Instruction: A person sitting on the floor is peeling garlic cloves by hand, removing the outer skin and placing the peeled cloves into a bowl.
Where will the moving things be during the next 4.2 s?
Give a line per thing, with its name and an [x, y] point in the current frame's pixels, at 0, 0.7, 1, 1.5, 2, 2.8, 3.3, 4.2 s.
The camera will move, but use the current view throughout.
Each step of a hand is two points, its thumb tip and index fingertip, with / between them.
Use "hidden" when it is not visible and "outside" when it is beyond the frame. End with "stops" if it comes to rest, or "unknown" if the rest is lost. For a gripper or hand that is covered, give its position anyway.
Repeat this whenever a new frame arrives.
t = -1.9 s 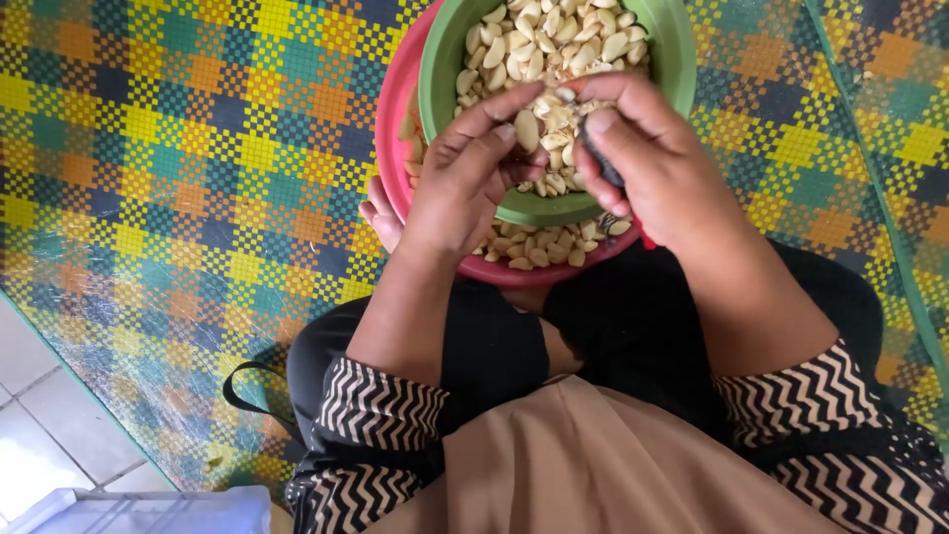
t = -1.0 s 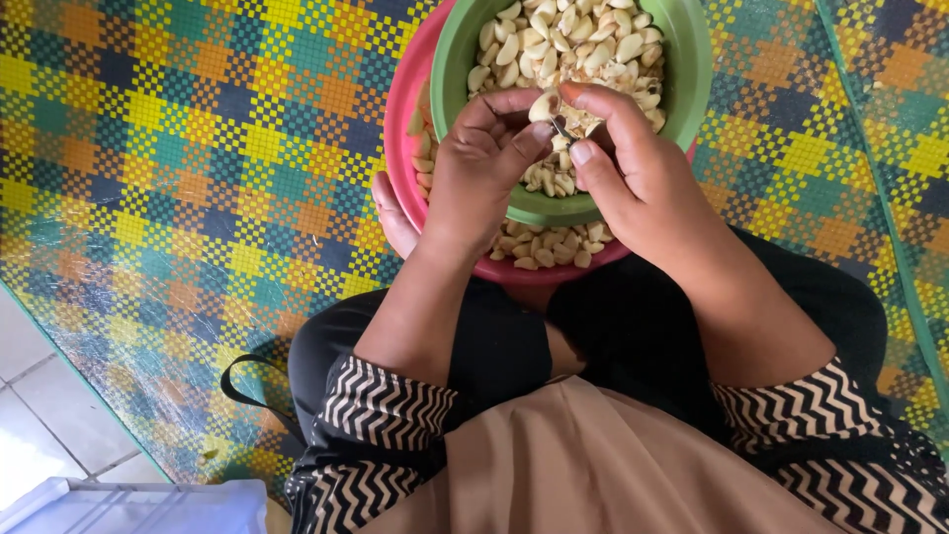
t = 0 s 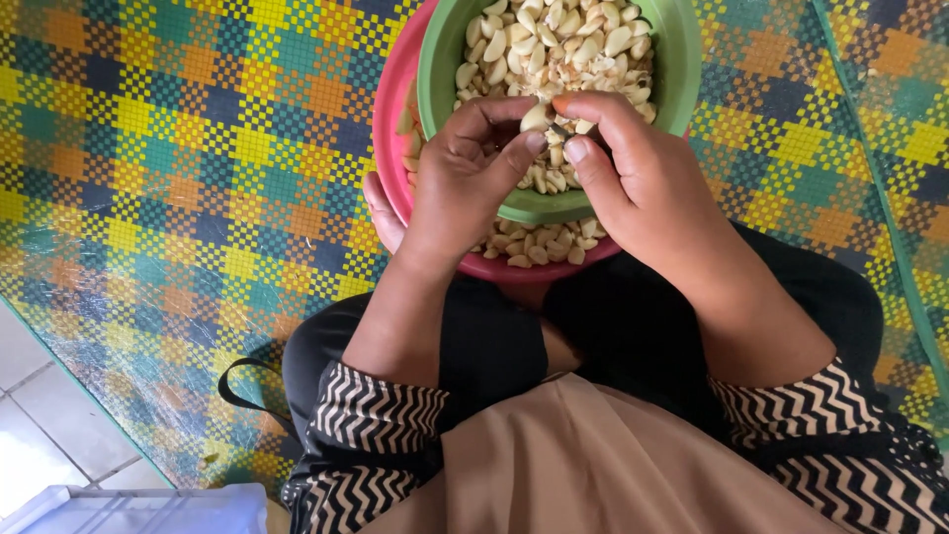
small knife with dark and red handle: [568, 141] [568, 138] [567, 142] [558, 154] [561, 156] [586, 119] [628, 78] [580, 115]
plump garlic clove: [535, 119] [531, 115] [530, 116] [528, 128] [529, 131] [535, 172] hidden hidden
left hand: [536, 139]/[531, 107] [536, 135]/[524, 98] [529, 133]/[521, 101] [518, 135]/[524, 104] [520, 134]/[529, 108] [539, 177]/[547, 161] [480, 123]/[497, 97] [498, 142]/[501, 106]
right hand: [575, 148]/[562, 106] [573, 148]/[564, 106] [575, 150]/[560, 108] [568, 163]/[556, 125] [572, 166]/[559, 133] [600, 124]/[573, 119] [636, 88]/[623, 66] [593, 122]/[566, 98]

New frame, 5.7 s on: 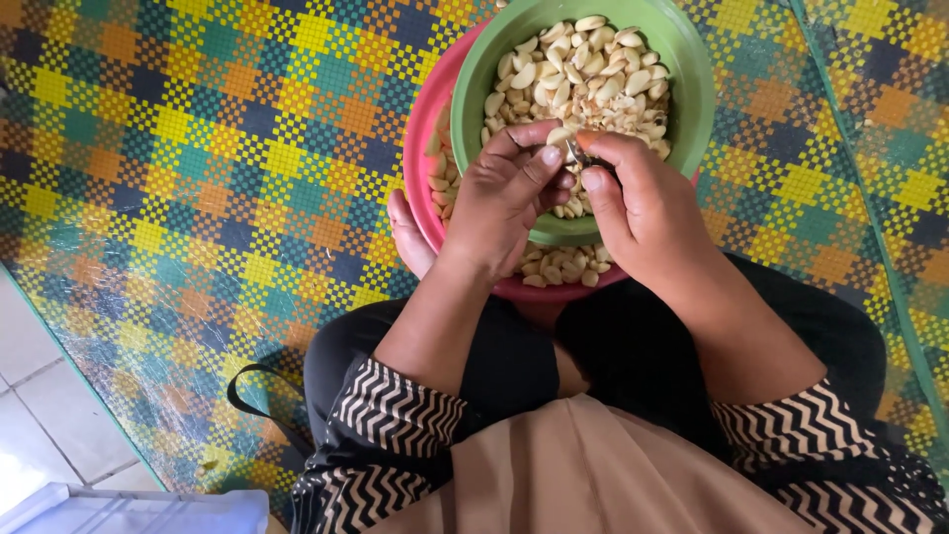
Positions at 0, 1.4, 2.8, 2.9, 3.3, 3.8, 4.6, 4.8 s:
small knife with dark and red handle: [584, 163] [590, 170] [578, 190] [578, 191] [578, 191] [578, 189] [600, 169] [600, 169]
long garlic clove: [562, 135] [561, 156] [551, 155] [552, 156] [551, 157] [555, 163] [577, 148] [574, 149]
left hand: [555, 152]/[556, 130] [553, 161]/[563, 130] [540, 146]/[548, 124] [541, 146]/[549, 124] [542, 147]/[548, 127] [547, 150]/[557, 132] [575, 181]/[567, 129] [572, 176]/[569, 133]
right hand: [590, 174]/[586, 139] [592, 173]/[578, 146] [587, 200]/[572, 151] [588, 201]/[571, 151] [587, 201]/[571, 153] [585, 196]/[572, 157] [608, 178]/[598, 125] [610, 177]/[597, 132]

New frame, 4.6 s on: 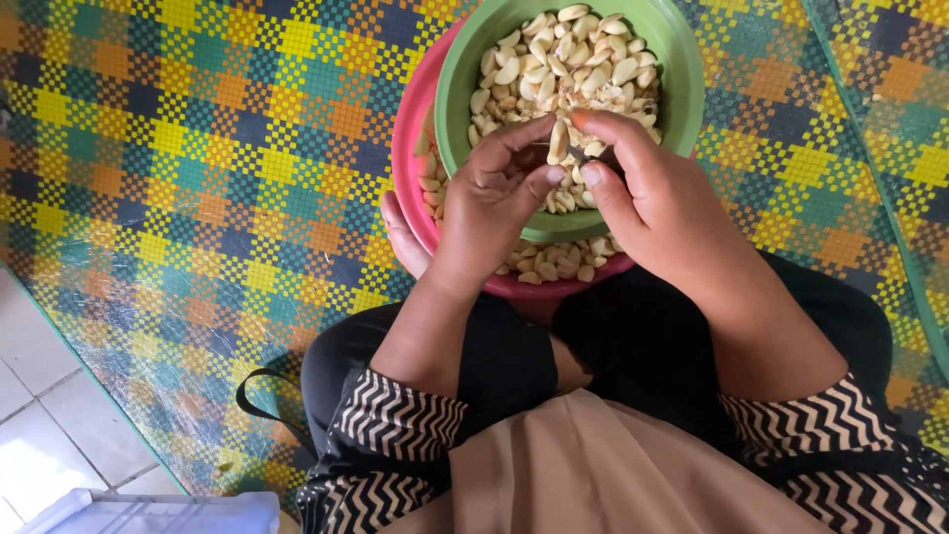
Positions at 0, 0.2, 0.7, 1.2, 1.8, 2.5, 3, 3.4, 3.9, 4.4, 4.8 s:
small knife with dark and red handle: [583, 162] [583, 162] [583, 163] [580, 163] [569, 167] [564, 178] [594, 146] [616, 142] [606, 142] [608, 141] [594, 138]
long garlic clove: [559, 141] [556, 142] [550, 148] [547, 142] [540, 144] [535, 170] [538, 191] [550, 261] hidden hidden hidden
left hand: [559, 175]/[549, 122] [556, 170]/[551, 126] [546, 170]/[553, 130] [534, 159]/[542, 122] [525, 147]/[542, 121] [523, 152]/[556, 156] [528, 172]/[562, 174] [548, 248]/[519, 271] [479, 133]/[505, 101] [505, 134]/[503, 135] [514, 176]/[520, 156]
right hand: [590, 171]/[579, 117] [592, 170]/[578, 124] [597, 173]/[579, 133] [589, 172]/[575, 127] [581, 179]/[564, 138] [578, 192]/[558, 155] [602, 154]/[575, 128] [623, 153]/[612, 111] [617, 156]/[600, 106] [616, 158]/[608, 121] [605, 152]/[587, 122]

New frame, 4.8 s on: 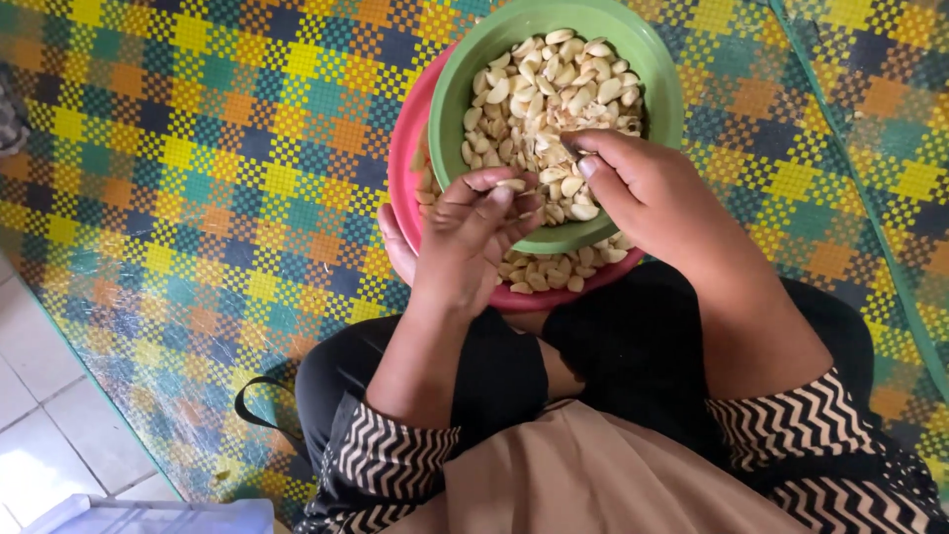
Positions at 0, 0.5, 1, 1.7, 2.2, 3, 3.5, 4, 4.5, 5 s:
small knife with dark and red handle: [580, 156] [564, 171] [549, 181] [554, 175] [578, 195] [567, 174] [552, 177] [554, 180] [593, 189] [560, 176]
small garlic clove: [510, 185] [513, 154] [537, 159] [544, 170] [545, 159] [531, 158] stops
left hand: [504, 192]/[510, 173] [504, 166]/[507, 147] [529, 165]/[528, 151] [537, 175]/[536, 163] [537, 170]/[537, 145] [516, 168]/[530, 146] [529, 169]/[531, 138] [535, 176]/[536, 154] stops
right hand: [590, 170]/[574, 141] [576, 178]/[553, 146] [560, 179]/[541, 145] [563, 182]/[556, 163] [579, 168]/[565, 158] [572, 179]/[560, 150] [561, 184]/[550, 147] [562, 186]/[551, 150] [587, 163]/[568, 155] [565, 184]/[555, 143]

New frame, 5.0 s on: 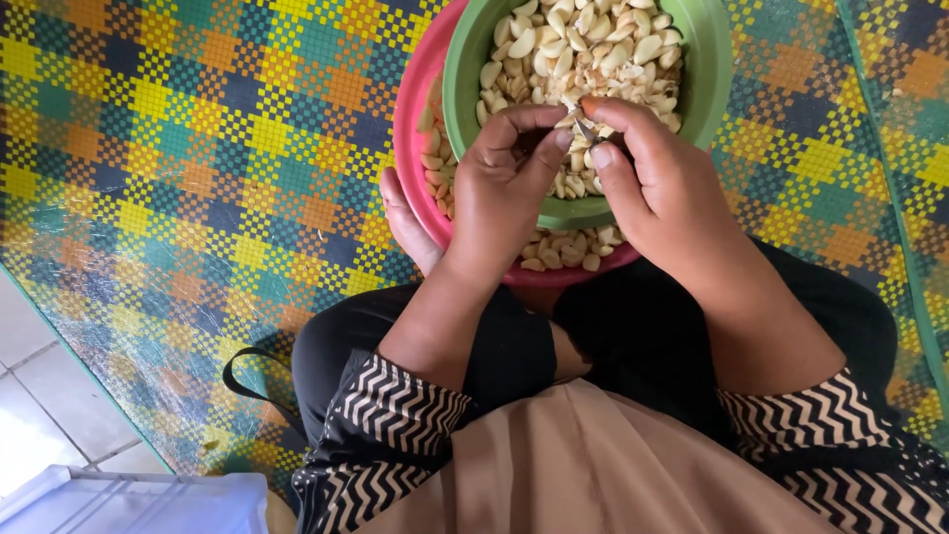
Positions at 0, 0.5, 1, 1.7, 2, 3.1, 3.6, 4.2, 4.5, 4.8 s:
small knife with dark and red handle: [593, 142] [586, 149] [586, 154] [602, 138] [635, 169] [595, 143] [625, 131] [681, 78] [674, 78] [662, 87]
small garlic clove: [566, 122] [569, 116] [573, 120] [585, 136] [567, 130] [576, 140] hidden hidden hidden hidden
left hand: [565, 137]/[560, 116] [561, 137]/[554, 125] [560, 143]/[557, 132] [581, 150]/[572, 146] [560, 140]/[543, 134] [566, 150]/[560, 146] [580, 248]/[592, 243] [595, 163]/[621, 146] [507, 143]/[527, 126] [556, 150]/[562, 149]
right hand: [600, 152]/[588, 105] [595, 155]/[586, 103] [594, 162]/[584, 98] [610, 149]/[602, 118] [636, 126]/[603, 117] [604, 152]/[594, 136] [629, 140]/[619, 104] [684, 91]/[690, 81] [680, 86]/[675, 85] [674, 92]/[668, 98]

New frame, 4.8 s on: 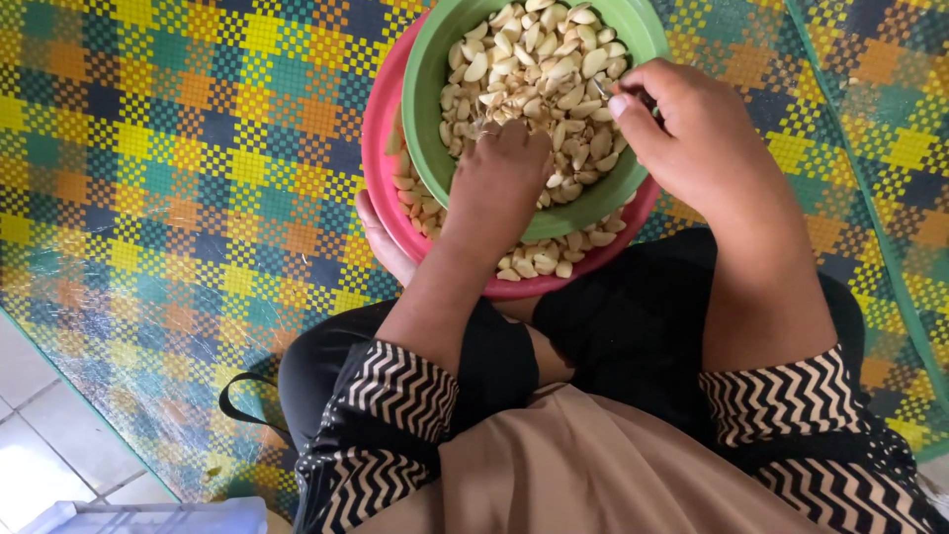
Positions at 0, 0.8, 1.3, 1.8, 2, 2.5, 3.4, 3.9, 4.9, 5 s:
small knife with dark and red handle: [609, 96] [567, 123] [554, 138] [532, 152] [533, 151] [589, 111] [594, 101] [548, 151] [551, 154] [555, 161]
curved pale garlic clove: hidden [511, 148] [491, 127] [501, 131] [505, 135] [538, 206] hidden hidden hidden hidden
left hand: [521, 161]/[526, 160] [501, 168]/[496, 111] [485, 139]/[487, 100] [501, 145]/[497, 119] [503, 148]/[502, 121] [535, 212]/[553, 196] [555, 147]/[555, 129] [521, 141]/[519, 114] [514, 141]/[525, 123] [509, 138]/[522, 120]
right hand: [620, 100]/[618, 106] [572, 129]/[568, 141] [556, 145]/[538, 107] [539, 161]/[529, 113] [542, 158]/[532, 119] [595, 116]/[585, 79] [605, 114]/[584, 71] [557, 159]/[539, 100] [560, 160]/[547, 114] [564, 164]/[542, 119]

